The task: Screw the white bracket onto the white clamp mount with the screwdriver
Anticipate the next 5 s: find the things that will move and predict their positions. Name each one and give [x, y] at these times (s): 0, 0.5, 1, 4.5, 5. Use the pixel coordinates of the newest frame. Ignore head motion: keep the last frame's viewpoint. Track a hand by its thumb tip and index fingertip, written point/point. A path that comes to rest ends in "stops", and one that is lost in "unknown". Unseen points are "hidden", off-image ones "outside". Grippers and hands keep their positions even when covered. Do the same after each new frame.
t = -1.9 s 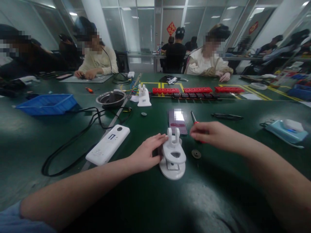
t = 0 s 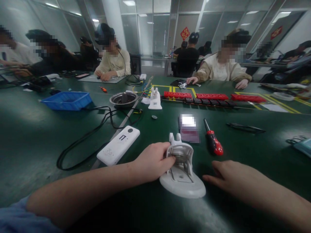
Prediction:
white clamp mount: [182, 172] [181, 170] [179, 159] [174, 151] [173, 150]
white forked bracket: [175, 138] [175, 137] [170, 135] [159, 133] [158, 133]
left hand: [174, 157]/[175, 159] [175, 156]/[177, 157] [170, 153]/[174, 156] [171, 148]/[173, 141] [169, 148]/[173, 142]
right hand: [206, 173]/[216, 177] [206, 163]/[205, 169] [180, 153]/[179, 157] unknown

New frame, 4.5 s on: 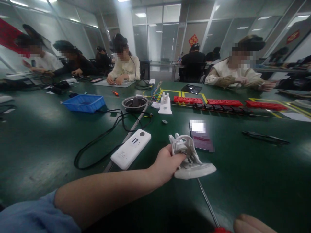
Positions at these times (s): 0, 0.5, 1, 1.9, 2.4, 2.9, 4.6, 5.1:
white clamp mount: [190, 159] [188, 158] [186, 151] [180, 143] [179, 143] [180, 143] [186, 150] [187, 151]
white forked bracket: [173, 138] [172, 138] [169, 140] [163, 136] [162, 138] [162, 138] hidden hidden
red and black screwdriver: hidden hidden hidden [266, 170] [261, 162] [256, 162] hidden hidden
left hand: [186, 155]/[188, 149] [185, 155]/[188, 149] [185, 157]/[188, 147] [180, 141]/[179, 136] [180, 141]/[179, 137] [180, 142]/[179, 137] [173, 137]/[189, 145] [174, 138]/[188, 144]

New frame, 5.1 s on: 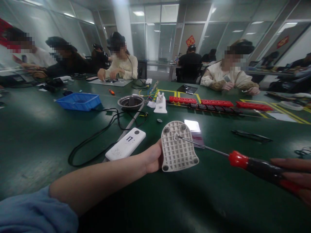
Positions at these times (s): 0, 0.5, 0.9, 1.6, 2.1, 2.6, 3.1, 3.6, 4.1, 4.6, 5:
white clamp mount: [178, 148] [192, 180] [186, 178] [187, 177] [188, 176] [186, 175] [220, 224] [283, 216] [275, 177] [279, 177] [291, 180]
white forked bracket: hidden [185, 147] [187, 154] [186, 149] [221, 164] [222, 168] stops
red and black screwdriver: hidden [239, 131] [223, 137] [222, 140] stops
left hand: [167, 135]/[179, 142] [187, 176]/[193, 155] [180, 172]/[193, 157] [181, 174]/[191, 152] [182, 176]/[187, 148] [181, 178]/[180, 140] [181, 202]/[189, 147] unknown

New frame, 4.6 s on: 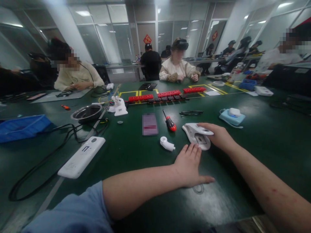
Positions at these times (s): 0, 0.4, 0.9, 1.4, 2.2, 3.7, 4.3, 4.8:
white clamp mount: [197, 135] [205, 135] [204, 135] [203, 135] [202, 134] [202, 134] [202, 134] [196, 137]
white forked bracket: [167, 144] [167, 144] [167, 144] [167, 144] [167, 144] [104, 154] [100, 150] [100, 150]
left hand: [219, 180]/[201, 148] [218, 156]/[200, 134] [215, 177]/[210, 150] [169, 214]/[178, 181] [167, 214]/[174, 183] [139, 194]/[153, 171] [142, 166]/[146, 142] unknown
right hand: [208, 134]/[197, 125] [212, 133]/[208, 121] [213, 137]/[213, 140] [207, 139]/[207, 139] [207, 143]/[208, 144] [96, 161]/[104, 135] [182, 140]/[185, 145] [186, 122]/[193, 127]

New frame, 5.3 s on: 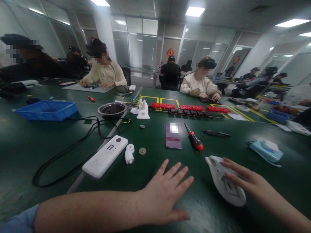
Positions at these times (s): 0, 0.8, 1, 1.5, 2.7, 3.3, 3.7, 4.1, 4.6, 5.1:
white clamp mount: [214, 170] [179, 181] [178, 185] [176, 177] [186, 178] [184, 176] [184, 176] [184, 176] [182, 179] [186, 154]
white forked bracket: [129, 154] [129, 154] [128, 157] [185, 139] [185, 157] [185, 162] [186, 157] [186, 157] [186, 157] [186, 136]
round metal washer: [142, 151] [142, 151] [142, 151] [142, 151] [142, 151] [146, 147] [149, 144] [167, 144] [201, 144] [189, 149]
left hand: [193, 220]/[193, 178] [173, 180]/[181, 162] [173, 184]/[179, 165] [174, 177]/[180, 161] [172, 175]/[179, 161] [155, 152]/[148, 141] [153, 147]/[146, 148] [185, 182]/[175, 184] [176, 182]/[178, 148] [183, 148]/[181, 152]

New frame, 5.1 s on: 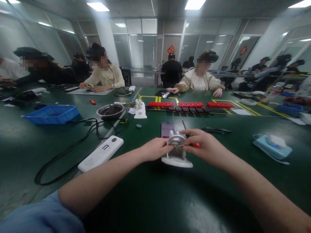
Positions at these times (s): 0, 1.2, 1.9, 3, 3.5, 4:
white clamp mount: [177, 152] [175, 159] [175, 160] [171, 155] [171, 160] [171, 157]
white forked bracket: [173, 133] [168, 136] [167, 135] [159, 136] [163, 135] hidden
left hand: [173, 146]/[174, 150] [168, 149]/[166, 151] [168, 150]/[166, 151] [165, 149]/[162, 155] [167, 151]/[166, 154] [171, 158]/[175, 150]
right hand: [184, 147]/[182, 149] [185, 142]/[183, 136] [193, 147]/[195, 152] [171, 149]/[172, 153] [171, 147]/[166, 141] [172, 149]/[162, 130]

